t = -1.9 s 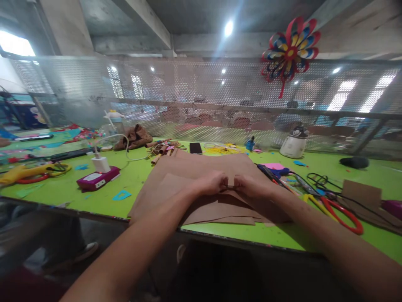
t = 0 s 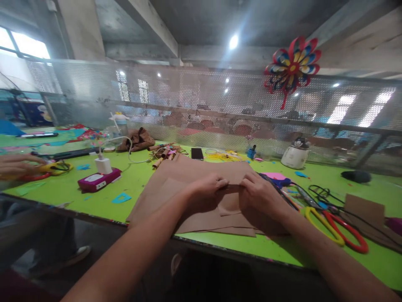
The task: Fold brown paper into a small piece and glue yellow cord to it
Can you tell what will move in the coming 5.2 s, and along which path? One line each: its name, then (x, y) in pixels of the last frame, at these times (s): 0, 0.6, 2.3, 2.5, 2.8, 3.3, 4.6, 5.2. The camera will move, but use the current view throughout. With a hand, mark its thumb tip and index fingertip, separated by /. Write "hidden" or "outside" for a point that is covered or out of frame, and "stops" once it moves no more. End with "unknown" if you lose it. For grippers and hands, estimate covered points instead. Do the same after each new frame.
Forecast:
small folded brown paper piece: (231, 199) (233, 200) (239, 196) (238, 199) (245, 198) (248, 191) (234, 205) (236, 209)
left hand: (194, 193)/(198, 195) (206, 186)/(204, 193) (209, 190)/(209, 197) (210, 189)/(208, 198) (204, 191)/(200, 198) (206, 186)/(197, 192) (205, 197)/(203, 201) (201, 201)/(200, 200)
right hand: (217, 189)/(216, 192) (219, 184)/(213, 185) (221, 183)/(220, 185) (218, 187)/(215, 186) (221, 186)/(220, 190) (230, 173)/(223, 182) (209, 198)/(205, 201) (212, 201)/(212, 203)

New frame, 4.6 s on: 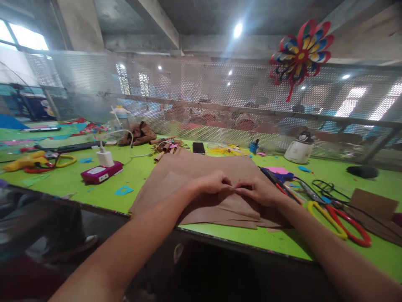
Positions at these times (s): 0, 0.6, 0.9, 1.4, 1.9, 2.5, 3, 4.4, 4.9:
small folded brown paper piece: (235, 199) (237, 203) (238, 202) (238, 202) (236, 202) (238, 202) (238, 203) (227, 195) (240, 182)
left hand: (206, 191)/(204, 194) (202, 195)/(200, 194) (200, 195)/(200, 194) (202, 195)/(202, 197) (203, 193)/(200, 196) (194, 197)/(197, 199) (200, 197)/(199, 198) (207, 181)/(208, 188) (211, 185)/(214, 187)
right hand: (210, 192)/(206, 195) (213, 195)/(213, 197) (219, 196)/(220, 199) (211, 195)/(211, 199) (215, 196)/(215, 201) (224, 199)/(223, 201) (222, 200)/(223, 202) (218, 185)/(207, 183) (219, 178)/(212, 170)

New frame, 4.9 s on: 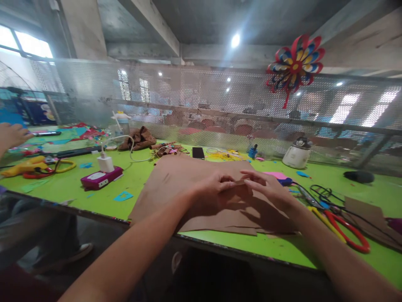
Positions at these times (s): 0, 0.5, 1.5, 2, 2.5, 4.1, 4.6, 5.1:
small folded brown paper piece: (239, 188) (241, 183) (239, 185) (238, 184) (240, 185) (252, 190) (247, 192) (233, 205)
right hand: (219, 184)/(212, 175) (219, 182)/(215, 182) (218, 185)/(214, 183) (219, 183)/(215, 182) (218, 181)/(215, 182) (231, 193)/(216, 172) (220, 189)/(215, 192) (204, 201)/(201, 202)

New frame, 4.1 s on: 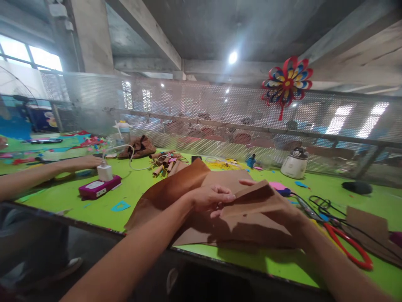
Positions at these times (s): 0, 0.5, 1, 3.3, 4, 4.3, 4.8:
small folded brown paper piece: (250, 201) (245, 203) (232, 216) (236, 218) (235, 217) (232, 216) (225, 205)
left hand: (207, 198)/(200, 205) (201, 186)/(203, 191) (202, 211)/(200, 213) unknown
right hand: (229, 204)/(214, 183) (219, 199)/(214, 203) (203, 211)/(200, 213) (224, 217)/(221, 220) (219, 219)/(218, 222) (215, 213)/(212, 217) (213, 203)/(203, 198)

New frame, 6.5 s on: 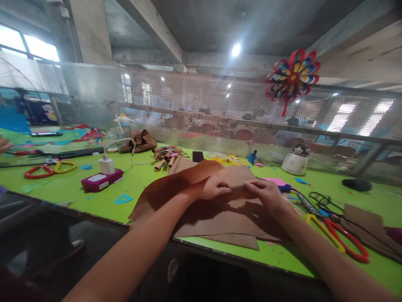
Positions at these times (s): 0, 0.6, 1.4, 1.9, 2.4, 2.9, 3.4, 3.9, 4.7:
small folded brown paper piece: (239, 191) (237, 197) (240, 197) (251, 203) (245, 205) (235, 209) (233, 206) (235, 208) (236, 210)
left hand: (205, 192)/(204, 197) (207, 195)/(202, 202) (204, 194)/(202, 200) (210, 204)/(218, 209) (207, 182)/(208, 191) (200, 200)/(197, 203) (202, 205)/(200, 206) (200, 204)/(199, 207) (193, 206)/(196, 208)
right hand: (218, 186)/(215, 188) (214, 192)/(217, 198) (222, 189)/(223, 197) (230, 206)/(216, 194) (218, 200)/(210, 202) (209, 204)/(206, 206) (207, 205)/(207, 208) (212, 206)/(213, 210) (224, 211)/(223, 214)

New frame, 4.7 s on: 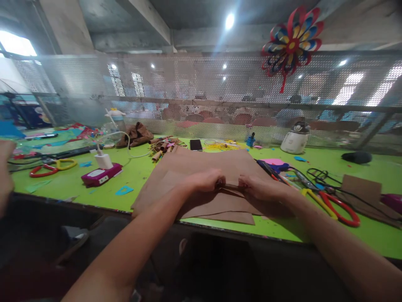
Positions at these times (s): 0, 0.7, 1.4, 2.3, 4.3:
small folded brown paper piece: (231, 189) (231, 187) (220, 179) (231, 172) (234, 174)
left hand: (190, 189)/(193, 191) (197, 189)/(195, 189) (200, 173)/(200, 188) (205, 175)/(210, 177) (200, 177)/(196, 185)
right hand: (219, 191)/(218, 194) (213, 190)/(214, 193) (210, 182)/(205, 179) (211, 170)/(208, 176) (212, 171)/(213, 176)

